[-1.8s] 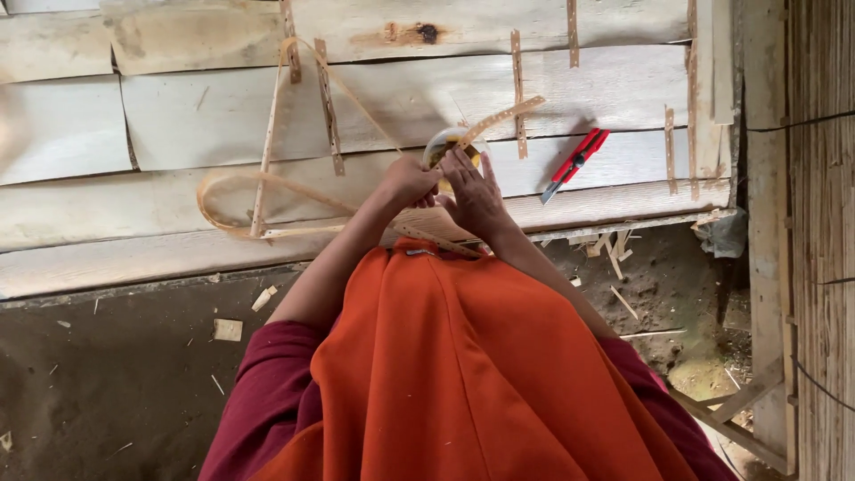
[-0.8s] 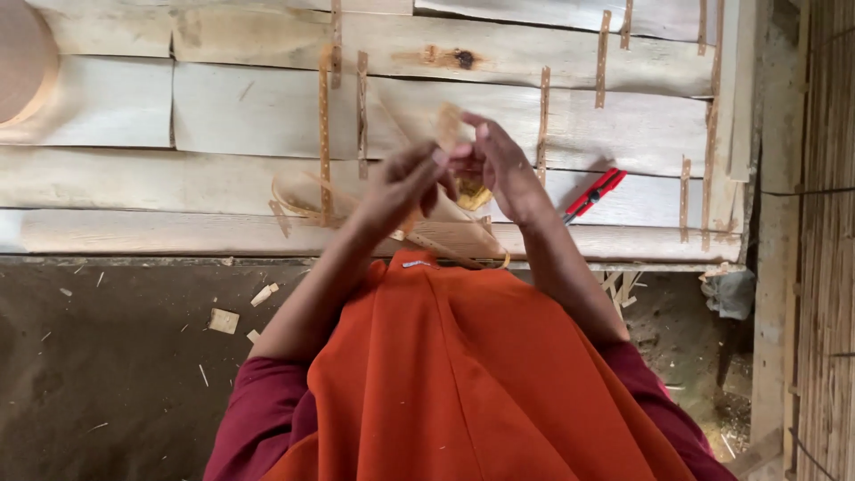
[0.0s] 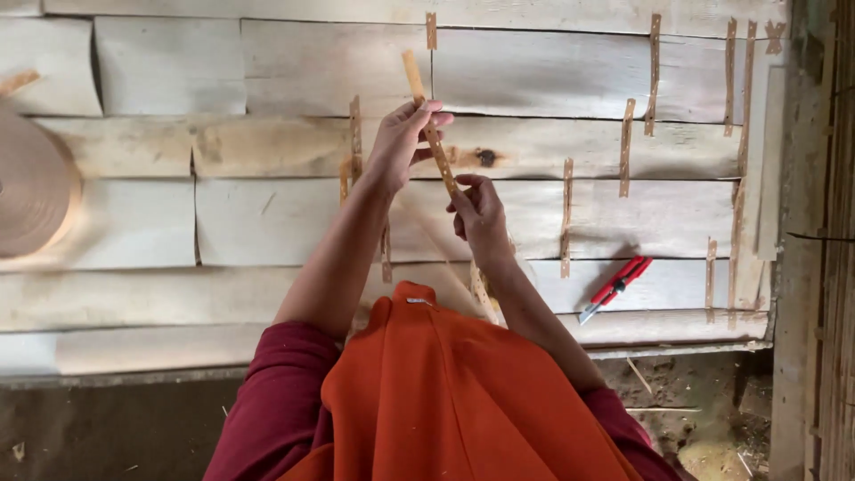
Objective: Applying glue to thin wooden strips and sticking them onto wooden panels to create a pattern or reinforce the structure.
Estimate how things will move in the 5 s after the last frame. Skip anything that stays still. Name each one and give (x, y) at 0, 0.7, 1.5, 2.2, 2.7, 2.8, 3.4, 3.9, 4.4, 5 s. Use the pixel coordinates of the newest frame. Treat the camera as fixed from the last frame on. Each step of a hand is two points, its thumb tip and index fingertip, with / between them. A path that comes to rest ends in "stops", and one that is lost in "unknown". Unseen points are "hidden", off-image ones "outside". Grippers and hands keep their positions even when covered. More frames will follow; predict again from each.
long perforated brown paper tape strip: (445, 171) (439, 148) (435, 147) (434, 152) (434, 149) (435, 149) (431, 154) (431, 149) (431, 149) (431, 158)
left hand: (432, 106)/(439, 107) (435, 44)/(429, 43) (436, 61)/(439, 38) (436, 65)/(439, 40) (434, 69)/(438, 41) (434, 69)/(438, 41) (435, 74)/(438, 36) (436, 90)/(436, 31) (440, 89)/(440, 66) (443, 104)/(440, 66)
right hand: (456, 194)/(457, 186) (437, 138)/(436, 142) (431, 132)/(429, 139) (427, 131)/(430, 135) (430, 133)/(440, 102) stops

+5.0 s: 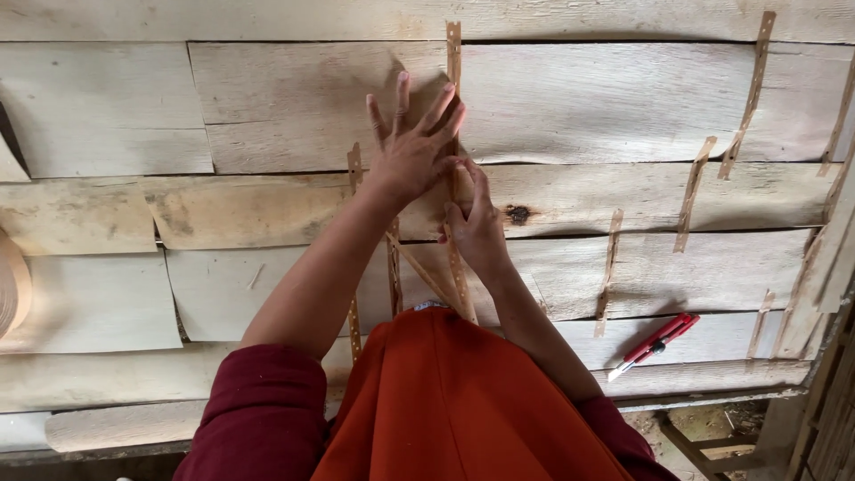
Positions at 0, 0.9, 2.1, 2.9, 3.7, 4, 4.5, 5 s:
long perforated brown paper tape strip: (453, 234) (458, 239) (480, 223) (494, 220) (511, 231) (509, 284) (492, 288) (505, 318)
left hand: (469, 160)/(465, 104) (475, 191)/(467, 104) (469, 196)/(452, 92) (470, 198)/(457, 92) (473, 169)/(458, 95) (492, 204)/(498, 132) (472, 305)/(486, 297) (483, 357)/(485, 337)
right hand: (450, 204)/(465, 159) (455, 201)/(460, 187) (455, 82)/(529, 28) (448, 148)/(508, 64) (452, 208)/(511, 139) (532, 219)/(557, 189) (544, 264)/(548, 231) (565, 277)/(557, 240)

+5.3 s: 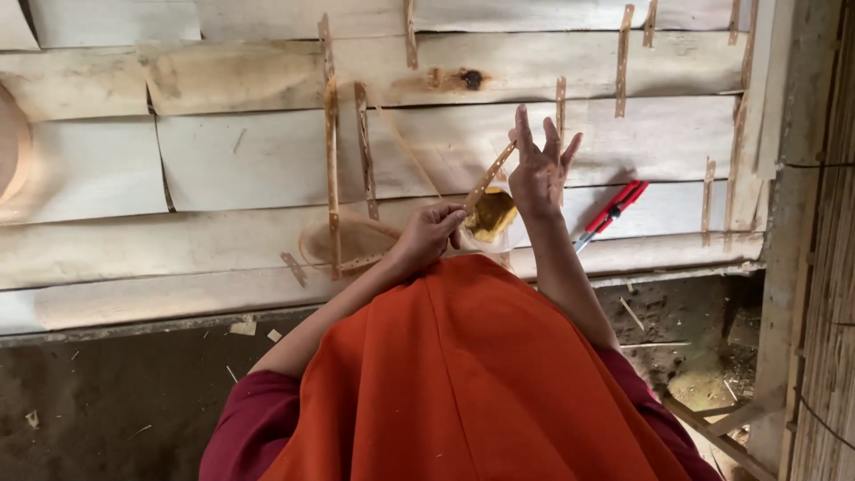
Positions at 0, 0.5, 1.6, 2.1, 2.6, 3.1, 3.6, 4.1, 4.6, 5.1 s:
long perforated brown paper tape strip: (481, 187) (476, 226) (451, 171) (442, 109) (442, 108) (459, 135) (469, 196) (341, 229) (220, 214) (253, 198)
white cup with yellow sponge: (490, 215) (490, 215) (490, 215) (490, 215) (490, 215) (490, 215) (479, 218) (353, 198) (267, 194) (267, 194)
left hand: (461, 210)/(466, 208) (468, 234)/(473, 237) (450, 179)/(432, 137) (396, 66)/(401, 40) (397, 28)/outside (461, 162)/(462, 159) (458, 211)/(449, 214) (325, 217)/(322, 216) (223, 237)/(213, 211) (214, 234)/(220, 251)
right hand: (530, 149)/(521, 106) (504, 230)/(483, 210) (475, 96)/(460, 99) (426, 12)/(416, 27) (425, 32)/(416, 41) (485, 72)/(473, 81) (485, 159)/(475, 165) (375, 197)/(365, 202) (241, 160)/(236, 159) (300, 124)/(303, 111)

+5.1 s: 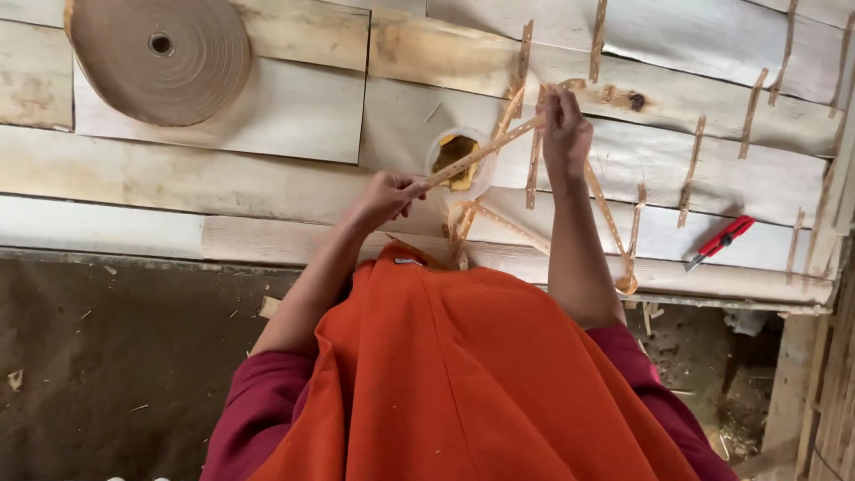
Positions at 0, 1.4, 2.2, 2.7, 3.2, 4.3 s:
long perforated brown paper tape strip: (474, 156) (491, 139) (477, 145) (453, 175) (396, 217) (416, 42)
left hand: (425, 184)/(423, 202) (434, 184)/(430, 157) (453, 174)/(444, 134) (444, 171)/(447, 123) (373, 143)/(383, 107) outside
right hand: (550, 97)/(547, 87) (568, 78)/(580, 62) (450, 202)/(443, 165) (440, 197)/(442, 158) (507, 138)/(502, 106) (414, 48)/(411, 53)

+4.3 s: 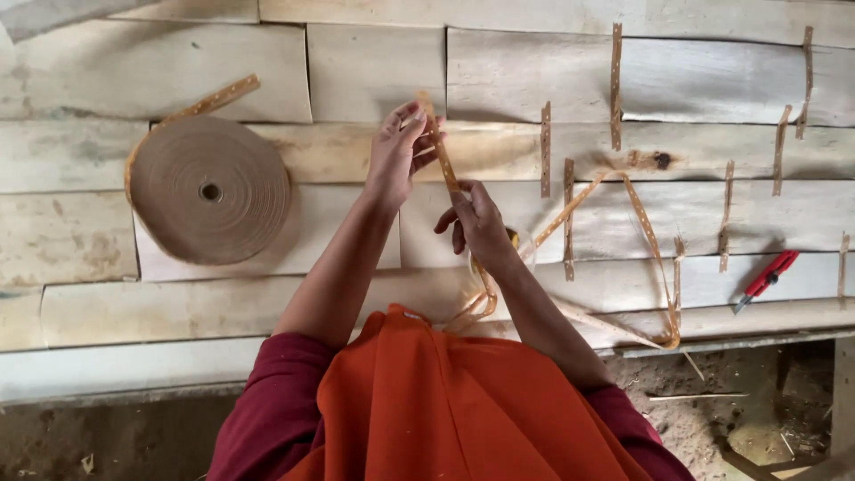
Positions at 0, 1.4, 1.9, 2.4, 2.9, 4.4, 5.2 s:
long perforated brown paper tape strip: (452, 180) (450, 109) (451, 108) (449, 105) (448, 103) (451, 149) (456, 148)
left hand: (425, 114)/(423, 104) (448, 10)/outside (452, 36)/(453, 6) (453, 39)/(457, 12) (452, 58)/(455, 9) (451, 97)/(461, 60) (451, 118)/(462, 54)
right hand: (453, 192)/(448, 189) (447, 114)/(445, 121) (448, 114)/(446, 125) (446, 114)/(443, 124) (443, 115)/(444, 128) stops

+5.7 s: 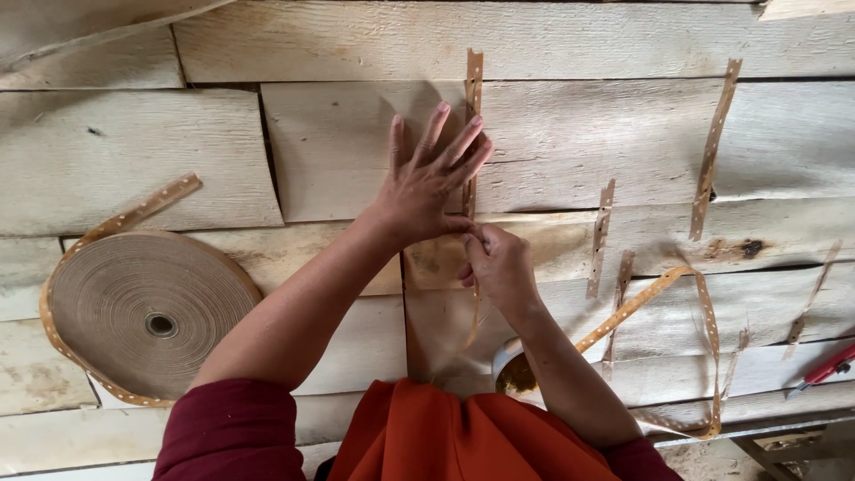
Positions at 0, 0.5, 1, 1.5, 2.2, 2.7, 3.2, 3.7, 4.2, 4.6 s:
long perforated brown paper tape strip: (476, 287) (478, 304) (477, 298) (476, 298) (473, 310) (482, 394) (501, 450) (520, 435) (525, 397) outside
left hand: (471, 234)/(493, 144) (463, 227)/(482, 137) (479, 134)/(485, 83) (479, 112)/(485, 57) (469, 270)/(470, 233) (493, 347)/(485, 297) (493, 474)/(486, 447) (502, 455)/(510, 473) (503, 432)/(509, 442) outside
right hand: (464, 234)/(458, 249) (466, 224)/(494, 223) (467, 229)/(491, 213) (475, 226)/(493, 214) (487, 229)/(490, 216) (503, 299)/(506, 294) (543, 404)/(550, 399) (617, 345)/(654, 337) (504, 428)/(494, 390) (544, 431)/(532, 402)

